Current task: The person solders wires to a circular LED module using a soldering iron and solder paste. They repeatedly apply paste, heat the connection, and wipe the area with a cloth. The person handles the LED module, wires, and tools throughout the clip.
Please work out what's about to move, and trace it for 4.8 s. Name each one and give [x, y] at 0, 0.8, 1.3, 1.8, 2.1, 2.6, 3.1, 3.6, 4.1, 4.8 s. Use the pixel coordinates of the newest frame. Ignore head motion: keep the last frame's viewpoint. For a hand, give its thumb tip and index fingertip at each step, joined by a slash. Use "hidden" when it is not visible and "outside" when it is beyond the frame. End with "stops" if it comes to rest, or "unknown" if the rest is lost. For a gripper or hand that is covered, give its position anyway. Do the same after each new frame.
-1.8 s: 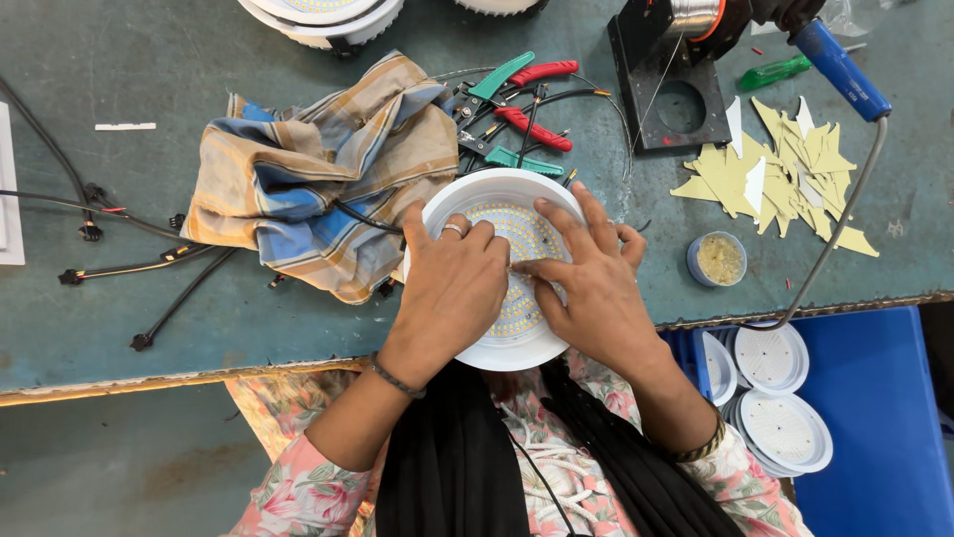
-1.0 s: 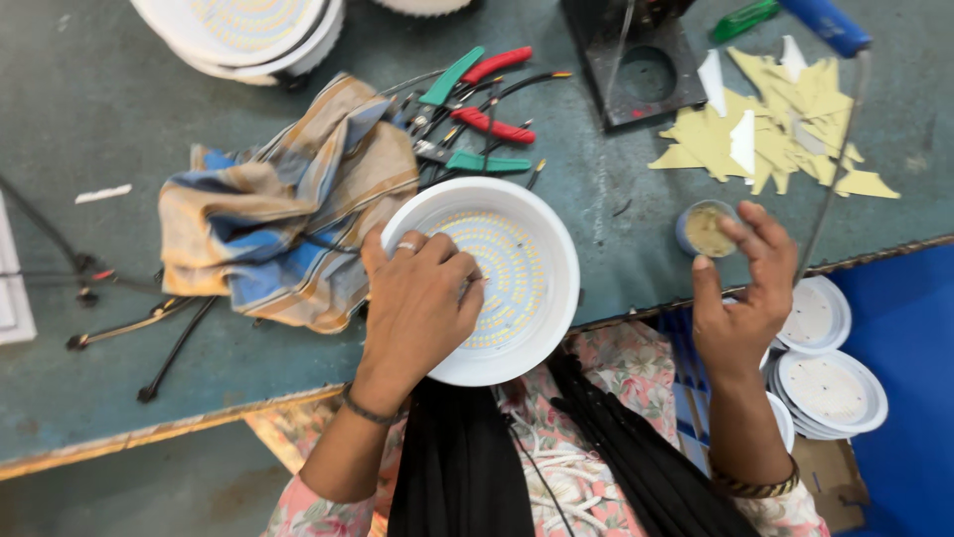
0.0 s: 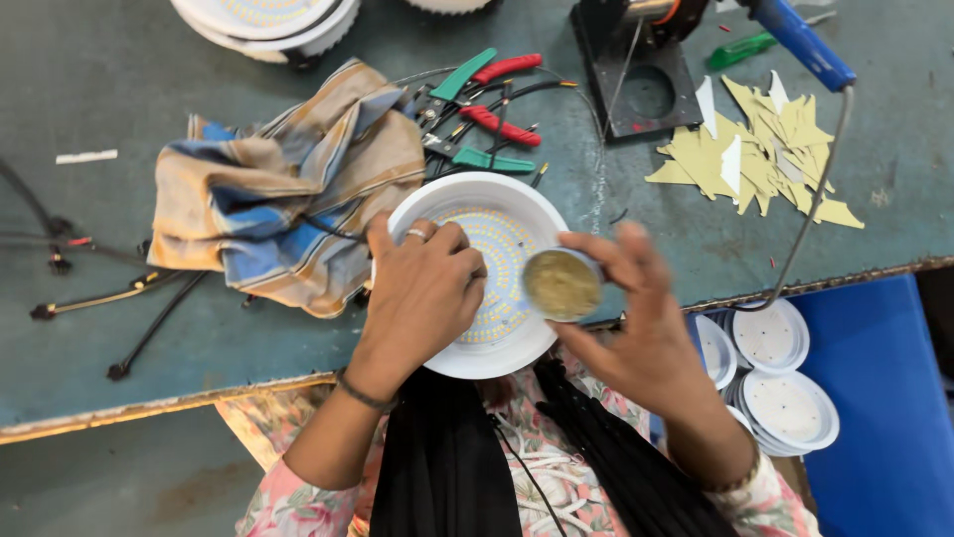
small blue cup of solder paste: [562, 285] [525, 287] [519, 291] [515, 294] [513, 295] [514, 299] [514, 294] [510, 292] [621, 267] [683, 272]
round white LED module: [475, 274] [494, 276] [492, 281] [491, 282] [490, 282] [494, 282] [497, 277] [502, 276] [487, 281] [459, 289]
left hand: [479, 277]/[475, 277] [484, 278]/[477, 277] [484, 286]/[475, 278] [480, 288]/[474, 280] [479, 286]/[473, 278] [485, 284]/[476, 276] [484, 280]/[477, 272] [488, 281]/[481, 272] [481, 286]/[472, 284] [450, 291]/[441, 295]
right hand: [555, 321]/[630, 224] [536, 320]/[548, 208] [532, 330]/[546, 214] [530, 333]/[543, 216] [529, 333]/[534, 215] [531, 336]/[533, 218] [528, 337]/[543, 215] [526, 335]/[541, 200] [618, 307]/[651, 234] [658, 294]/[755, 246]

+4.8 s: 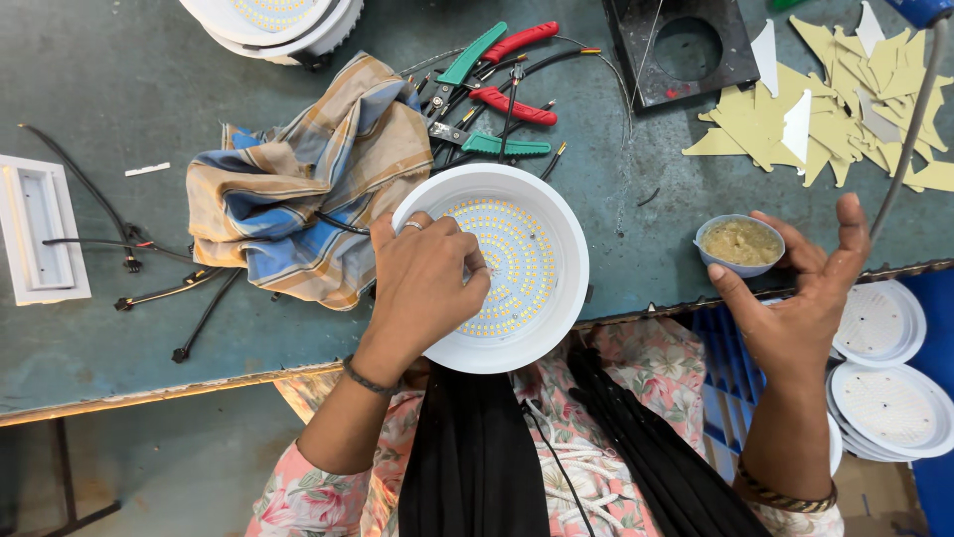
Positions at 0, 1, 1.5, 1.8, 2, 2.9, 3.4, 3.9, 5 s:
blue-handled soldering iron: [921, 9] hidden hidden hidden hidden [811, 98] [846, 98] [794, 237] [630, 291]
right hand: [714, 269]/[839, 211] [692, 272]/[790, 198] [832, 1]/outside unknown

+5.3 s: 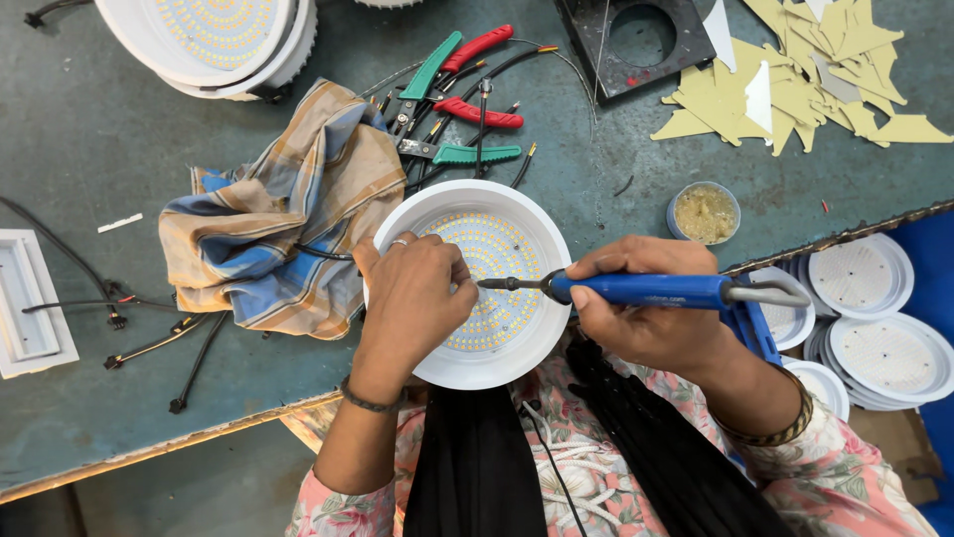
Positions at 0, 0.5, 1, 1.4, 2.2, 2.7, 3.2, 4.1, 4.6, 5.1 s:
blue-handled soldering iron: [604, 289] [601, 298] [592, 298] [586, 297] [619, 287] [570, 232] stops
round white LED module: [470, 283] [465, 287] [464, 287] [466, 285] [466, 283] [466, 251] [480, 277] stops
left hand: [461, 284]/[455, 285] [460, 288]/[450, 291] [461, 287]/[452, 292] [461, 286]/[453, 291] [462, 282]/[453, 285] [465, 256]/[453, 241] [469, 308]/[469, 284] [464, 289]/[477, 278] [473, 284]/[478, 278] [470, 298]/[477, 285]
right hand: [578, 290]/[584, 274] [571, 298]/[585, 286] [565, 298]/[585, 285] [554, 300]/[566, 281] [594, 288]/[604, 274] [556, 280]/[568, 241] [565, 293]/[563, 258] [570, 298]/[565, 267] stops

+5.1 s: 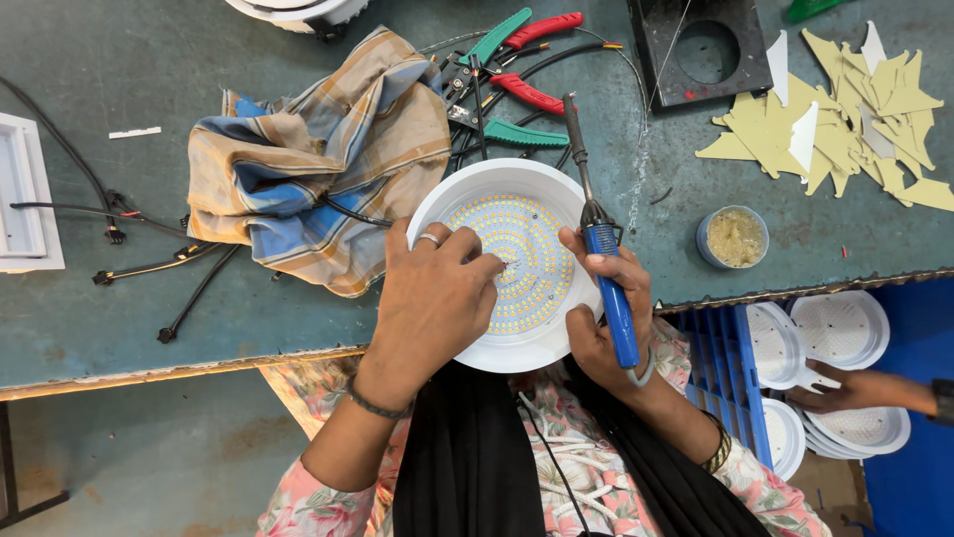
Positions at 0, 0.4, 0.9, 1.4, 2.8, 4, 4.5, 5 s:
small blue cup of solder paste: [733, 239] [733, 239] [733, 239] [733, 239] [733, 239] [614, 272] [553, 272] [542, 275]
blue-handled soldering iron: [602, 243] [599, 244] [597, 245] [599, 244] [556, 232] [701, 213] [602, 207] [585, 210]
left hand: [488, 282]/[497, 271] [497, 270]/[499, 268] [483, 280]/[503, 281] [490, 275]/[502, 277] [503, 261]/[504, 253] [505, 274]/[501, 274] stops
right hand: [584, 299]/[596, 266] [583, 302]/[594, 268] [581, 301]/[594, 270] [582, 300]/[596, 269] [558, 295]/[545, 247] [594, 313]/[672, 246] [553, 314]/[577, 235] [542, 315]/[563, 235]

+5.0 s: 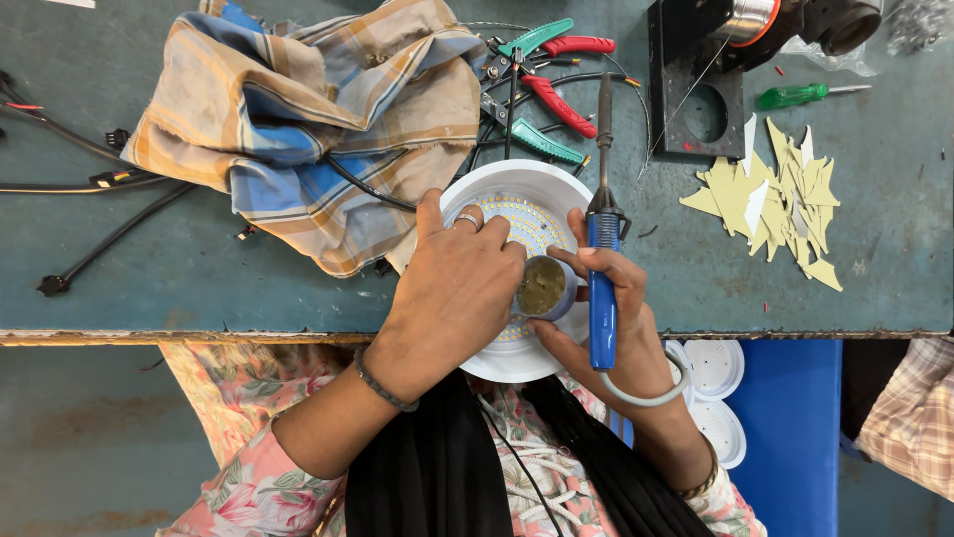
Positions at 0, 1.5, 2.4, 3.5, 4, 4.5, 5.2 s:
small blue cup of solder paste: [544, 288] [710, 291] [702, 281] stops
blue-handled soldering iron: [604, 234] [804, 298] [754, 299] [645, 333] [686, 348] [639, 354] [630, 359]
round white LED module: [519, 272] [497, 276] [486, 278] [481, 278] stops
left hand: [497, 279]/[501, 271] [499, 273]/[484, 274] [489, 275]/[476, 279] [480, 280]/[471, 283] stops
right hand: [531, 326]/[585, 255] [676, 314]/[786, 306] [639, 309]/[727, 298] [564, 374]/[635, 356] [690, 389]/[727, 355] [620, 340]/[628, 334] [604, 343]/[615, 342]

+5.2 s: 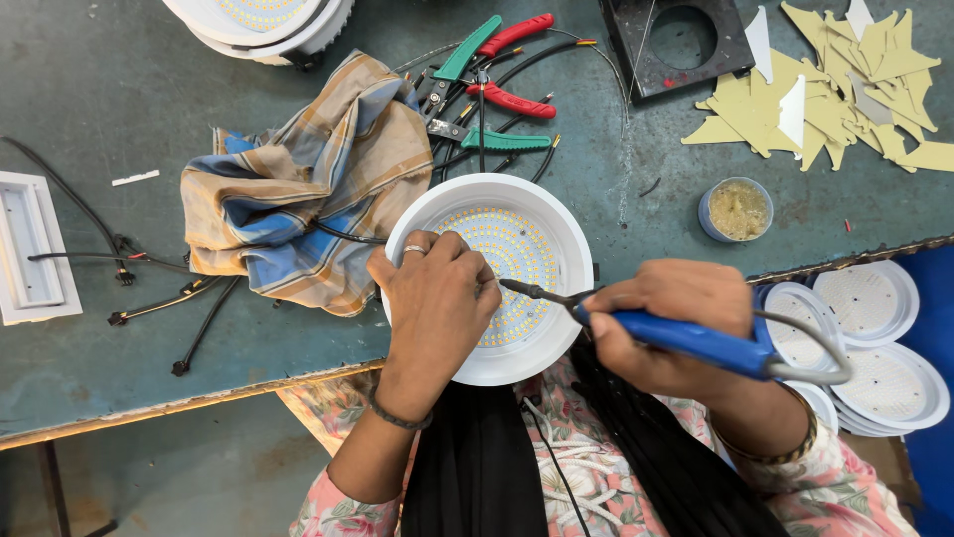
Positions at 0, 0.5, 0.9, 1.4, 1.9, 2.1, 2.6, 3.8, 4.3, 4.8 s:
small blue cup of solder paste: [736, 210] [736, 210] [736, 210] [736, 210] [736, 210] [736, 210] [736, 210] [707, 232] [548, 283] [534, 272]
blue-handled soldering iron: [629, 322] [683, 306] [682, 309] [671, 295] [604, 280] [584, 283] [589, 281] [819, 208] [599, 224] [588, 202]
round white LED module: [487, 279] [485, 279] [485, 277] [484, 274] [486, 275] [490, 275] [493, 276] [483, 282] [505, 270] [510, 261]
left hand: [490, 282]/[482, 288] [487, 280]/[479, 281] [483, 277]/[475, 279] [458, 299]/[466, 285] [476, 292]/[481, 290] [482, 288]/[482, 285] [482, 282]/[474, 283] [483, 283]/[478, 279] [489, 275]/[486, 280] [484, 266]/[489, 266]
right hand: [597, 312]/[608, 308] [657, 293]/[667, 289] [658, 298]/[662, 292] [660, 292]/[665, 271] [606, 323]/[606, 272] [573, 329]/[576, 282] [577, 326]/[581, 280] [677, 267]/[791, 223] [558, 321]/[580, 255] [550, 311]/[571, 231]

